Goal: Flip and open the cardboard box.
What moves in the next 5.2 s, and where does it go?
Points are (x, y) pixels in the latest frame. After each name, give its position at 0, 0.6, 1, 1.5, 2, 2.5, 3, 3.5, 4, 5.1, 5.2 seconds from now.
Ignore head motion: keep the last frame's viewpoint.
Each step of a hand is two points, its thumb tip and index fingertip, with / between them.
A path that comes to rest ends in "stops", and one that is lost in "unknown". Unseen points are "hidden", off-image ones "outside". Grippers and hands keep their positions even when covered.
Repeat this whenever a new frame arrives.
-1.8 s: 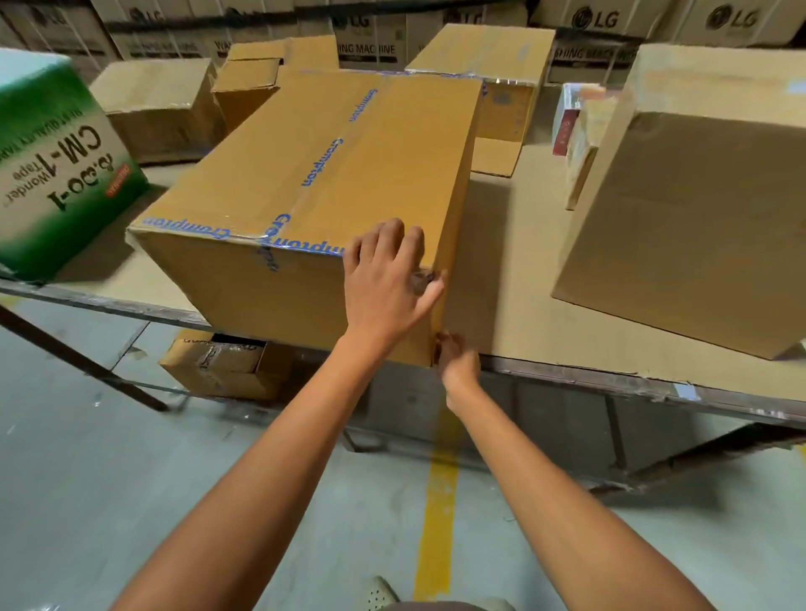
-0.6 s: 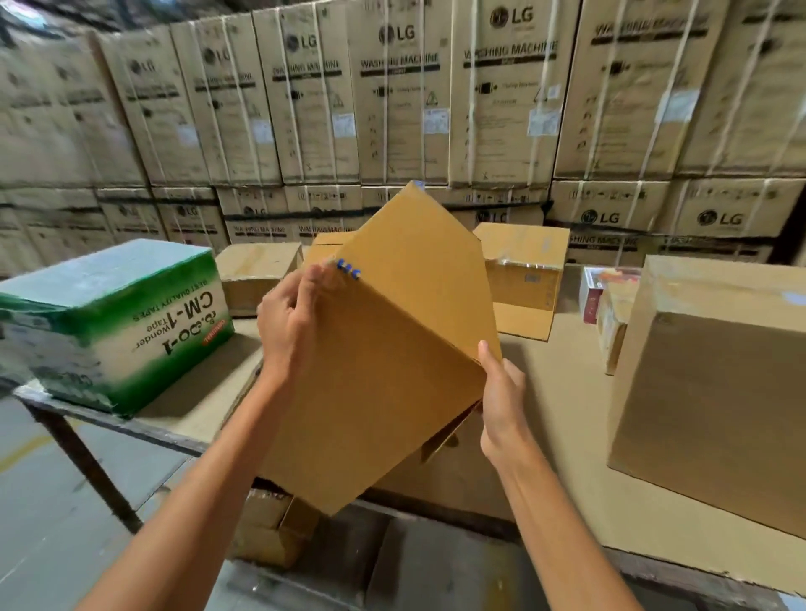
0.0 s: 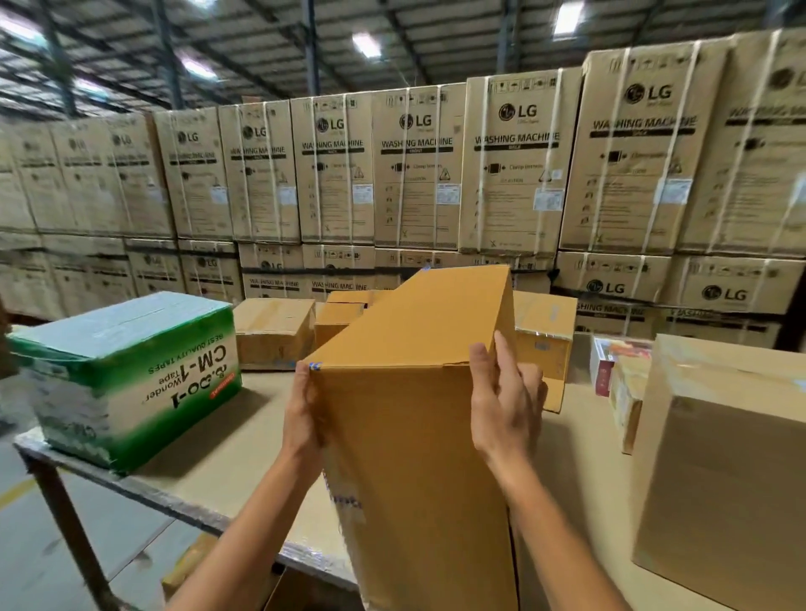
large yellow-brown cardboard box: (416, 422) (382, 418) (377, 403) (356, 409) (333, 412) (323, 426) (275, 411) (350, 444) (345, 438) (411, 355) (417, 356)
left hand: (309, 360)/(336, 359) (238, 364)/(280, 363) (217, 429)/(247, 428) (221, 417)/(236, 418) (279, 395)/(273, 387) (282, 401)/(285, 381) (235, 287)/(260, 316) (198, 339)/(192, 346) (275, 386)/(280, 404) (378, 282)/(374, 276) (384, 294)/(378, 288)
right hand: (485, 350)/(501, 324) (340, 336)/(350, 312) (244, 365)/(248, 331) (212, 434)/(244, 396) (302, 406)/(338, 388) (306, 425)/(320, 399) (229, 327)/(247, 317) (236, 408)/(265, 392) (267, 416)/(299, 406) (481, 299)/(495, 270) (490, 312)/(508, 288)

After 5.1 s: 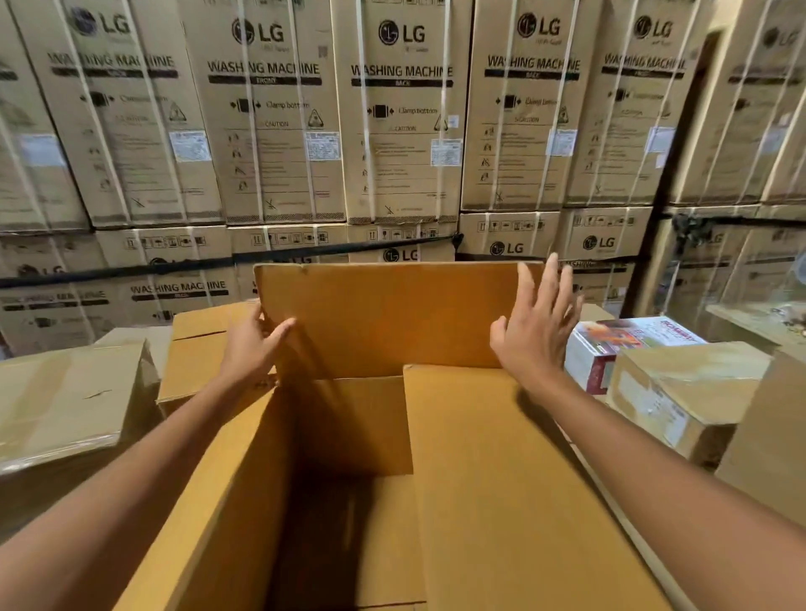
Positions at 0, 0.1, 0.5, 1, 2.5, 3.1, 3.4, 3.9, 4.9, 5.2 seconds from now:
large yellow-brown cardboard box: (416, 472) (412, 459) (413, 499) (419, 518) outside outside outside outside outside hidden
left hand: (294, 319)/(278, 304) (304, 336)/(287, 323) (322, 369)/(302, 399) (318, 372)/(299, 394) outside outside outside outside outside unknown
right hand: (507, 327)/(524, 272) (510, 341)/(531, 296) (504, 370)/(510, 392) (512, 376)/(514, 384) outside outside outside outside outside unknown

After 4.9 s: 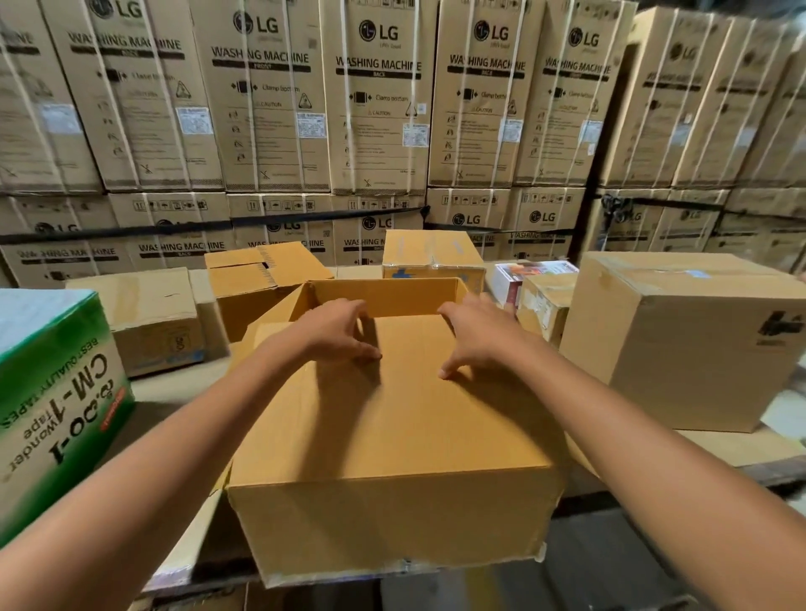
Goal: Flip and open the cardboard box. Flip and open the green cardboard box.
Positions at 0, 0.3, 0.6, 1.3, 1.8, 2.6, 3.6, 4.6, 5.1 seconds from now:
large yellow-brown cardboard box: (397, 428) (396, 426) (393, 431) (403, 455) (393, 433) (405, 424) outside stops
green and white CM-1 tape box: (50, 397) (50, 397) (50, 397) (50, 397) (50, 397) (50, 397) (50, 397) (50, 397) outside
left hand: (381, 351)/(367, 321) (381, 338)/(366, 309) (384, 371)/(375, 329) outside/(392, 581) (341, 508)/(298, 430) (371, 489)/(335, 436) outside outside outside
right hand: (435, 373)/(439, 310) (443, 370)/(457, 292) (509, 367)/(493, 323) outside (482, 531)/(483, 448) (490, 515)/(498, 440) outside outside outside

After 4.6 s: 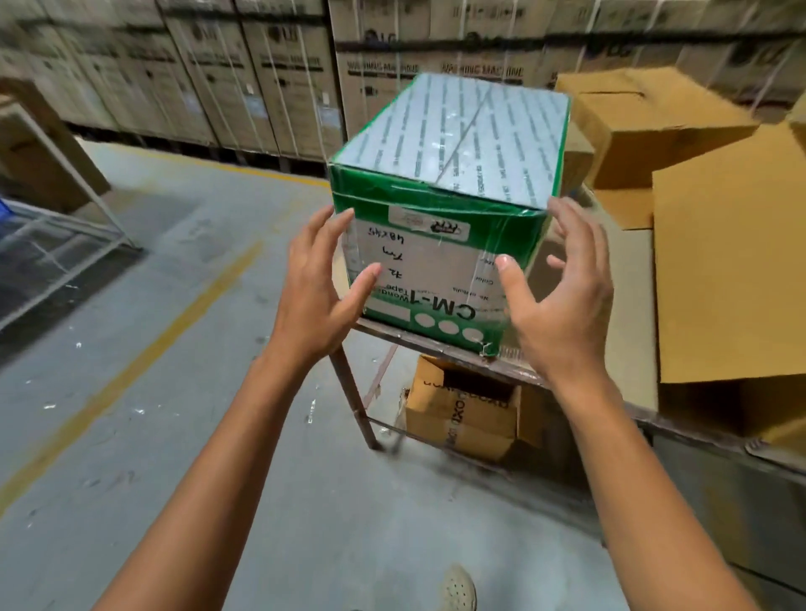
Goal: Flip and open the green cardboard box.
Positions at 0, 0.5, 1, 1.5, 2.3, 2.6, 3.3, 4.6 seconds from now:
green and white CM-1 tape box: (447, 208) (459, 219) (451, 222) (451, 223) (457, 230) (474, 229) (492, 251) (436, 251)
left hand: (375, 263)/(351, 214) (423, 154)/(405, 150) (438, 203)/(459, 170) (418, 162)/(445, 154) (337, 134)/(380, 169) (356, 189)/(376, 208) (361, 238)/(365, 249) (377, 103)/(351, 59)
right hand: (505, 253)/(553, 202) (507, 185)/(527, 184) (513, 296)/(509, 293) (500, 337)/(475, 338) (529, 165)/(523, 194) (492, 94)/(500, 115) (437, 166)/(474, 150) (461, 125)/(464, 77)

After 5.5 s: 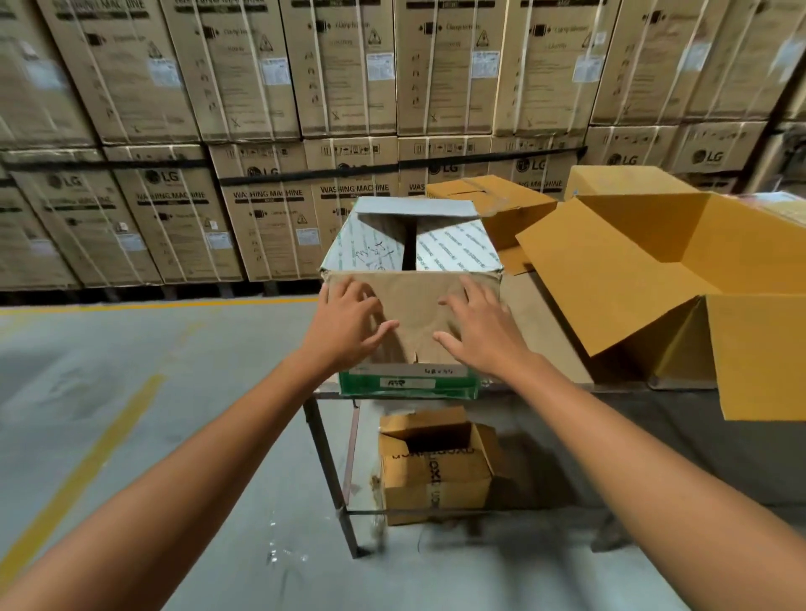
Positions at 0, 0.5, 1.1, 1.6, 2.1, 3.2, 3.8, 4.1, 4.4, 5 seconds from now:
green and white CM-1 tape box: (409, 296) (423, 317) (425, 323) (420, 340) (423, 338) (426, 314) (434, 322) (432, 330) stops
left hand: (399, 324)/(380, 318) (380, 233)/(376, 229) (376, 180)/(377, 169) (380, 200)/(372, 208) (378, 198)/(370, 194) (304, 213)/(326, 227) (307, 275)/(307, 262) (344, 211)/(348, 215) (368, 215)/(363, 210) (373, 226)/(360, 203)
right hand: (434, 333)/(441, 299) (436, 233)/(438, 221) (458, 179)/(450, 177) (440, 197)/(446, 214) (429, 200)/(432, 199) (343, 164)/(336, 168) (321, 242)/(321, 251) (398, 254)/(404, 246) (429, 282)/(430, 271) (519, 169)/(508, 174)

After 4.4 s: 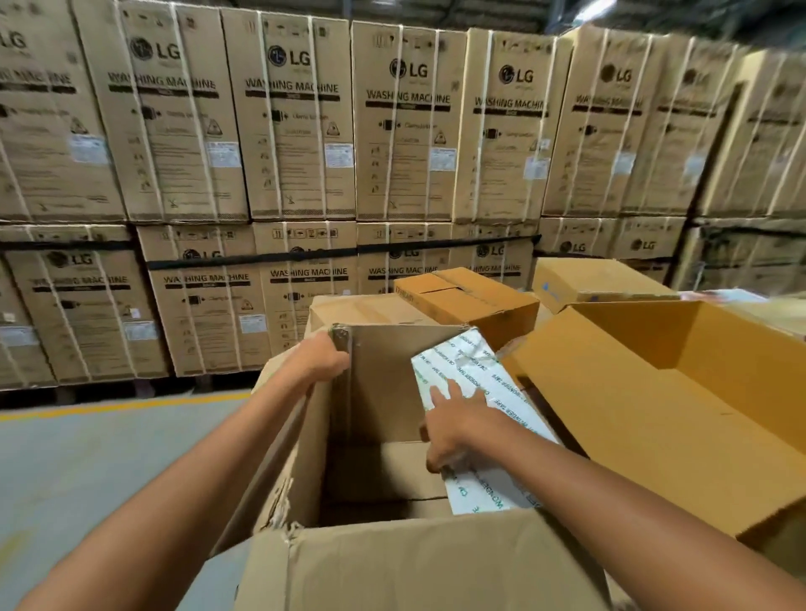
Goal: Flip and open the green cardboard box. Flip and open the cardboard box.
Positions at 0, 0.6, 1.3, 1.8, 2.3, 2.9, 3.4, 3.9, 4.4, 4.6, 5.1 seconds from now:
green and white CM-1 tape box: (416, 479) (417, 478) (420, 475) (416, 466) (402, 450) (385, 488) stops
left hand: (341, 360)/(334, 347) (348, 371)/(328, 333) (353, 375)/(330, 348) (372, 476)/(346, 440) (402, 592)/(314, 479) outside outside outside (19, 453)/(17, 427) (99, 390)/(101, 366) (217, 304)/(227, 288)
right hand: (439, 467)/(432, 437) (563, 312)/(538, 311) (497, 416)/(504, 393) (498, 497)/(489, 438) (511, 579)/(521, 483) outside outside outside (92, 445)/(133, 414) (137, 395)/(172, 373) (237, 317)/(261, 305)

